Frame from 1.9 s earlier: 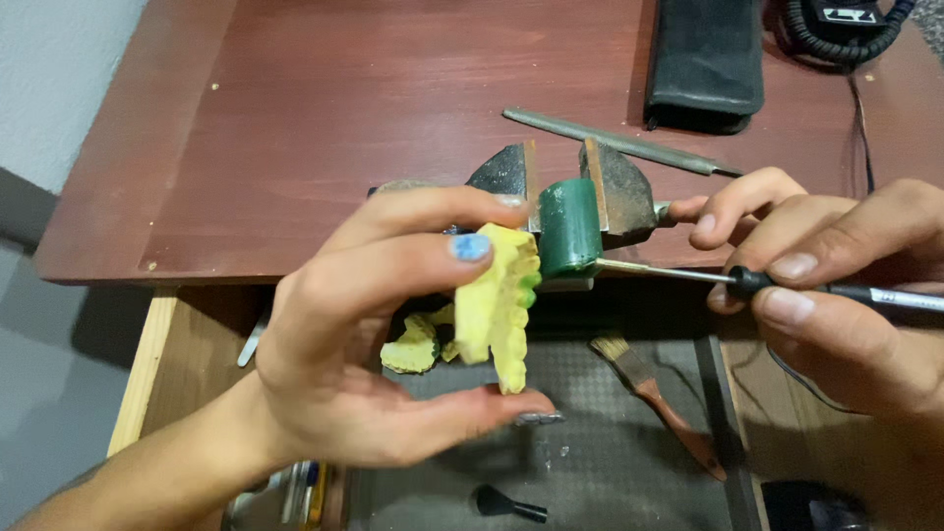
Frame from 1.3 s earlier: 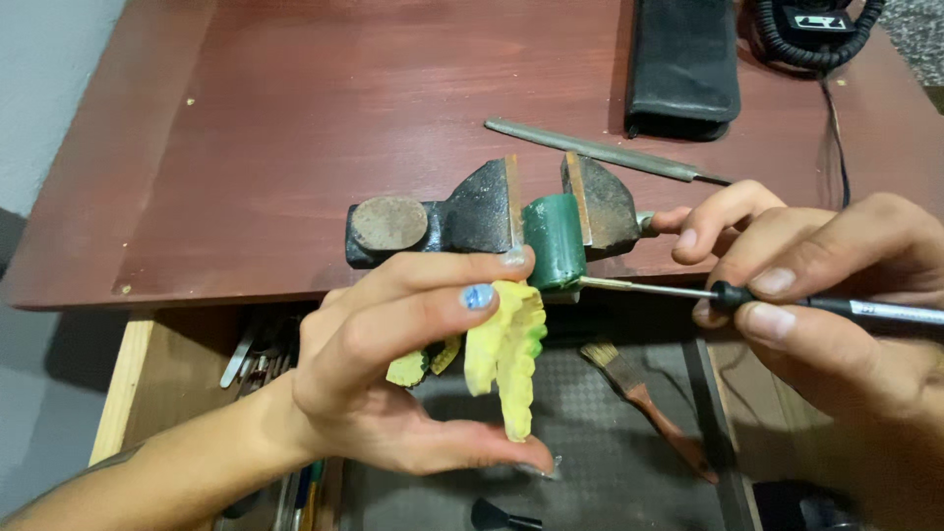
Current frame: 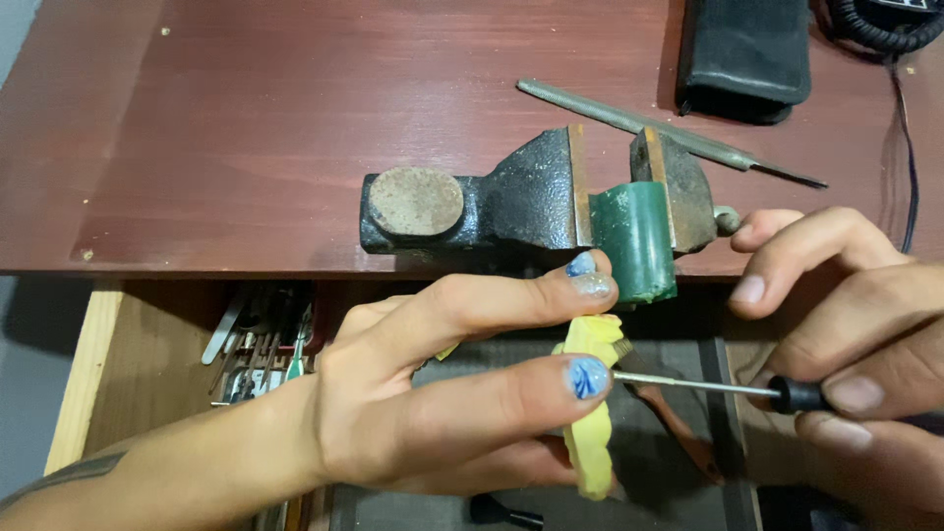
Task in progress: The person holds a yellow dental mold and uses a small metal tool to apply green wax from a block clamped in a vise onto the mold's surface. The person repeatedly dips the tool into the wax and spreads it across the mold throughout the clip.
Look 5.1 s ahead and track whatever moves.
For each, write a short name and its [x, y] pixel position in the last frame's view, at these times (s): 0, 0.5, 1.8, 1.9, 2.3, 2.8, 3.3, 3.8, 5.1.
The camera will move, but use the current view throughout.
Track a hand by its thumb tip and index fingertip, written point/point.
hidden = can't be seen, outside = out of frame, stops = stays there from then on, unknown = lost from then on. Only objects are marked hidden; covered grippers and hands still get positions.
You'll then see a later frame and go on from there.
black-handled metal wax pen: [785, 394] [786, 390] [790, 386] [789, 386] [789, 386] [785, 380] [789, 380] [785, 372] [793, 375]
left hand: [607, 469]/[583, 367] [602, 467]/[585, 367] [608, 453]/[587, 373] [605, 455]/[584, 368] [604, 455]/[586, 368] [602, 457]/[586, 373] [593, 441]/[585, 380] [594, 435]/[588, 381] [587, 432]/[582, 387]
right hand: [823, 418]/[852, 399] [829, 425]/[858, 403] [837, 407]/[865, 386] [833, 411]/[862, 385] [839, 406]/[862, 386] [832, 401]/[849, 375] [839, 404]/[858, 375] [835, 399]/[853, 367] [850, 399]/[858, 372]

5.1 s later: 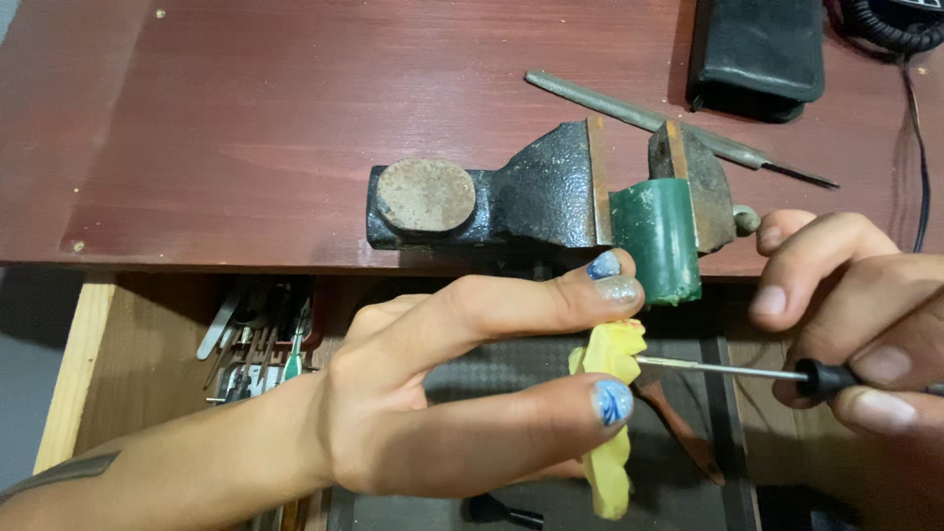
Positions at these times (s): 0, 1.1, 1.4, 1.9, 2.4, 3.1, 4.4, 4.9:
left hand: [602, 436]/[601, 390] [605, 444]/[606, 392] [599, 442]/[603, 390] [600, 442]/[605, 391] [606, 434]/[606, 388] [626, 462]/[606, 381] [614, 458]/[609, 382] [618, 463]/[607, 385]
right hand: [868, 403]/[877, 376] [863, 400]/[883, 377] [865, 406]/[874, 378] [862, 406]/[882, 382] [857, 405]/[876, 386] [862, 421]/[882, 405] stops

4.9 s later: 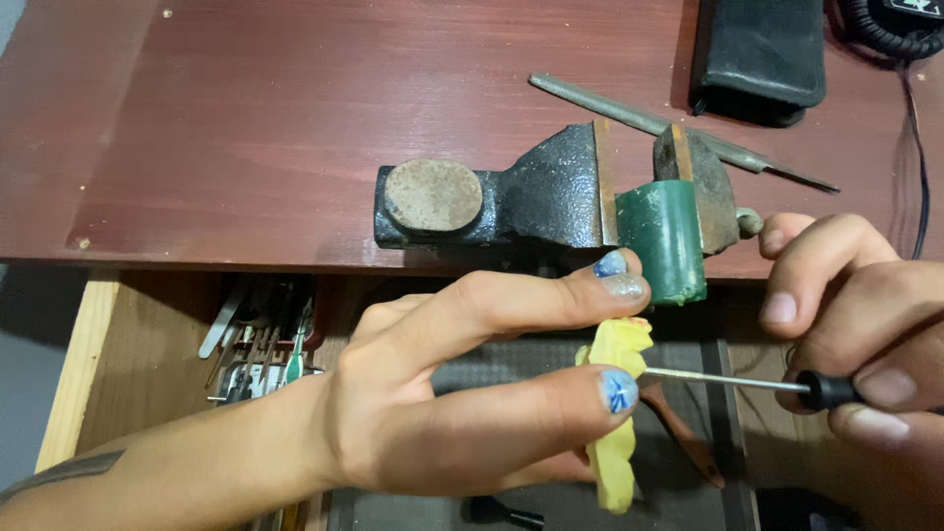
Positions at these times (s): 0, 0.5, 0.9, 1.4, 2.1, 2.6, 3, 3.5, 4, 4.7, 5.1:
yellow dental arch mold: [615, 416] [616, 417] [616, 418] [587, 374] [671, 446] [639, 434] [622, 415] [618, 409] [632, 405] stops
black-handled metal wax pen: [811, 389] [818, 388] [859, 365] [895, 328] [925, 322] [926, 320] [928, 323] [919, 325] [907, 324] [877, 394] [876, 394]
left hand: [622, 458]/[612, 380] [622, 454]/[615, 379] [626, 460]/[615, 376] [624, 514]/[592, 353] unknown
right hand: [862, 415]/[883, 397] [869, 424]/[885, 398] [907, 392]/[933, 394] [931, 345]/outside outside outside outside outside outside [910, 418]/[942, 401] [911, 419]/[943, 409]

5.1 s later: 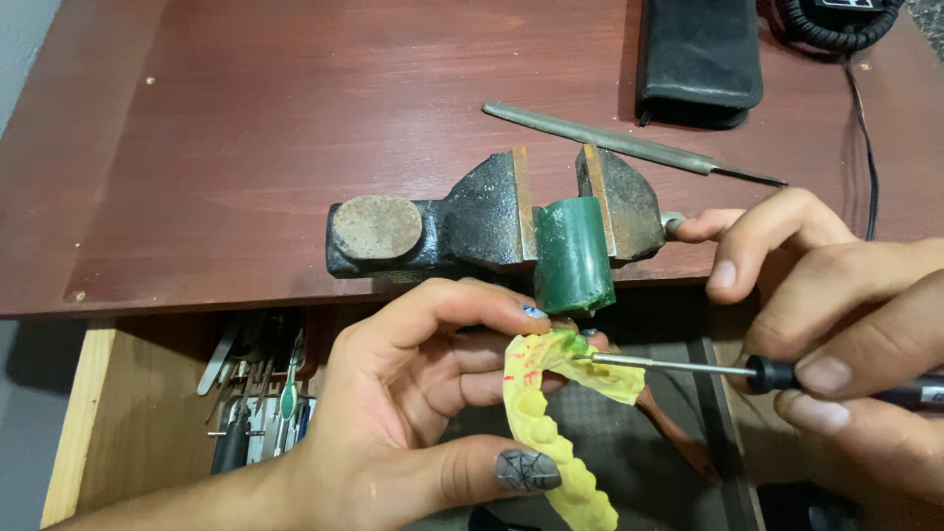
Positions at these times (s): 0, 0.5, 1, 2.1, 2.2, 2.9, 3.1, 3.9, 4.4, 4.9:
yellow dental arch mold: [534, 398] [532, 397] [532, 398] [532, 402] [533, 403] [533, 402] [533, 401] [517, 398] [505, 398] [501, 401]
black-handled metal wax pen: [767, 373] [765, 372] [768, 369] [762, 370] [769, 371] [762, 371] [769, 367] [799, 331] [790, 311] [787, 307]
left hand: [530, 460]/[536, 322] [531, 458]/[533, 322] [529, 458]/[536, 321] [529, 459]/[535, 323] [532, 459]/[539, 319] [524, 455]/[539, 320] [530, 462]/[537, 326] [506, 444]/[537, 325] [459, 415]/[515, 329] [452, 414]/[515, 305]
right hand: [798, 394]/[819, 382] [790, 389]/[810, 377] [799, 393]/[827, 377] [793, 393]/[820, 377] [806, 392]/[829, 382] [794, 391]/[821, 380] [805, 384]/[833, 376] [844, 346]/[867, 335] [831, 327]/[857, 310] [831, 328]/[850, 309]

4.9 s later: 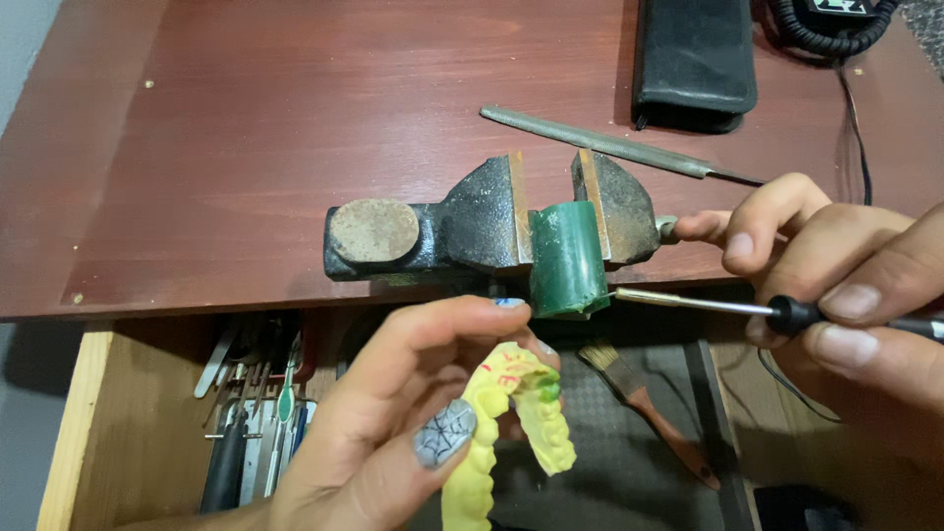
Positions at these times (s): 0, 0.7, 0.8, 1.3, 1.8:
yellow dental arch mold: [501, 406] [547, 457] [544, 450] [562, 474] [588, 478]
left hand: [454, 419]/[515, 310] [526, 435]/[589, 381] [527, 432]/[592, 380] [533, 421]/[592, 397] outside/[608, 378]
right hand: [826, 333]/[845, 315] [834, 336]/[861, 317] [831, 332]/[858, 313] [834, 332]/[867, 309] [836, 329]/[863, 303]

